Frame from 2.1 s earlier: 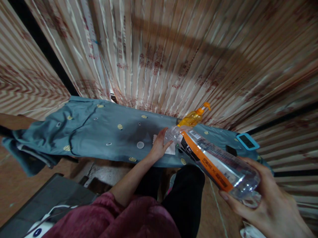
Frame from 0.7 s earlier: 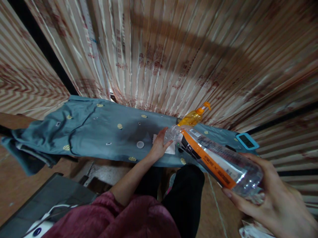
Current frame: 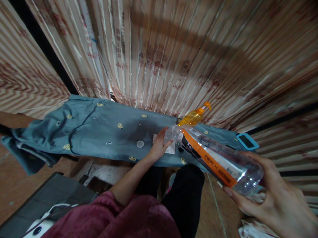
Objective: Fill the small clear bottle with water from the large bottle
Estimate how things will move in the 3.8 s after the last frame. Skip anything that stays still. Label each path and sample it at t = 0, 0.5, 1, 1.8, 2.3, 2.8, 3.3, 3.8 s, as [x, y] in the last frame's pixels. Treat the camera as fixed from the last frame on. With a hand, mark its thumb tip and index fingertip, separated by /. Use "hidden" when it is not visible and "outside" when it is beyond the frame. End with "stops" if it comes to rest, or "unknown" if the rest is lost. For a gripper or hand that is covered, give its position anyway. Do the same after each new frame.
right hand: [230, 178]/[241, 154] [229, 178]/[241, 153] [231, 177]/[241, 154] [230, 177]/[240, 154] [229, 181]/[240, 154] [224, 174]/[235, 153] [230, 180]/[241, 150] [230, 179]/[242, 151]

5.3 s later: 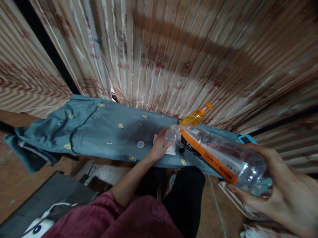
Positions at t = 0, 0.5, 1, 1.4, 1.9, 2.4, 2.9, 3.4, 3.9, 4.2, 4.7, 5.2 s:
large clear bottle with orange label: [224, 157] [218, 164] [202, 164] [193, 164] [179, 165] [154, 161] [140, 148] [126, 122] stops
small black cap: [181, 151] [181, 151] [181, 151] [181, 151] [181, 151] [181, 151] [181, 151] [181, 151] [181, 151] [181, 151] [188, 137] [177, 131]
left hand: [172, 142]/[169, 128] [173, 141]/[170, 128] [173, 142]/[169, 127] [170, 141]/[168, 126] [165, 146]/[158, 130] [155, 171]/[154, 162] [143, 158]/[135, 156] [133, 131]/[123, 124] unknown
right hand: [231, 179]/[242, 149] [222, 188]/[235, 163] unknown

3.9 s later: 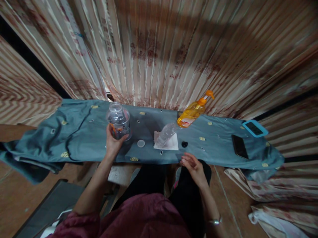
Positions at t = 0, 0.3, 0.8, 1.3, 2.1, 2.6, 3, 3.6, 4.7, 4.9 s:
small clear bottle with pink label: [167, 133] [167, 133] [169, 133] [168, 134] [168, 134] [167, 135] [166, 135] [166, 134] [160, 136] [160, 136]
small black cap: [184, 144] [184, 144] [189, 131] [176, 126] stops
right hand: [183, 158]/[183, 154] [183, 145]/[186, 140] [183, 135]/[184, 129] [174, 131]/[174, 127] [174, 131]/[174, 124] [172, 130]/[175, 124] [173, 131]/[177, 126] [172, 130]/[174, 124] [150, 142]/[153, 129] [136, 152]/[140, 141]

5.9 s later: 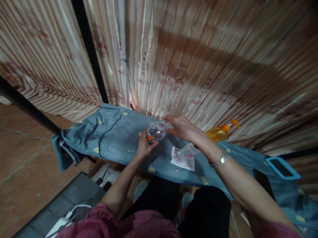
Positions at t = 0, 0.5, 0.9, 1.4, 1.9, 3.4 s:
small clear bottle with pink label: [187, 152] [187, 152] [187, 152] [187, 152] [187, 152] [197, 150]
white bottle cap: [167, 125] [162, 124] [157, 122] [156, 122] [152, 120] [149, 118]
white paper tissue: [183, 159] [183, 159] [183, 159] [183, 159] [183, 159] [208, 151]
left hand: [158, 142]/[150, 130] [158, 143]/[151, 130] [156, 142]/[148, 129] [156, 141]/[147, 130] [156, 141]/[142, 125] [190, 157]/[187, 146]
right hand: [164, 130]/[163, 123] [160, 128]/[160, 124] [155, 128]/[156, 122] [153, 126]/[156, 122] [160, 153]/[164, 144] [205, 151]/[203, 148]

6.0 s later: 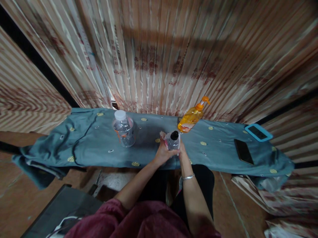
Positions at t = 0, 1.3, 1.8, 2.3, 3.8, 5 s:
small clear bottle with pink label: [171, 141] hidden [174, 143] [174, 141] [185, 134] hidden
small black cap: [175, 136] hidden [180, 137] [178, 132] [192, 125] hidden
white paper tissue: [179, 145] [177, 142] [184, 144] hidden [157, 146] [157, 146]
right hand: [171, 132]/[171, 131] [171, 142]/[178, 134] [173, 147]/[177, 142] unknown

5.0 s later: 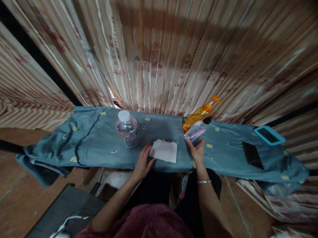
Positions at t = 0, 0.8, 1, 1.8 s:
large clear bottle with orange label: [128, 130] [127, 130] [129, 130] [157, 144]
white bottle cap: [124, 116] [125, 116] [128, 116] [160, 133]
white paper tissue: [164, 151] [162, 152] [159, 155] [156, 162]
left hand: [153, 159]/[151, 147] [136, 140]/[115, 127] [138, 137]/[127, 130] [159, 156]/[153, 142]

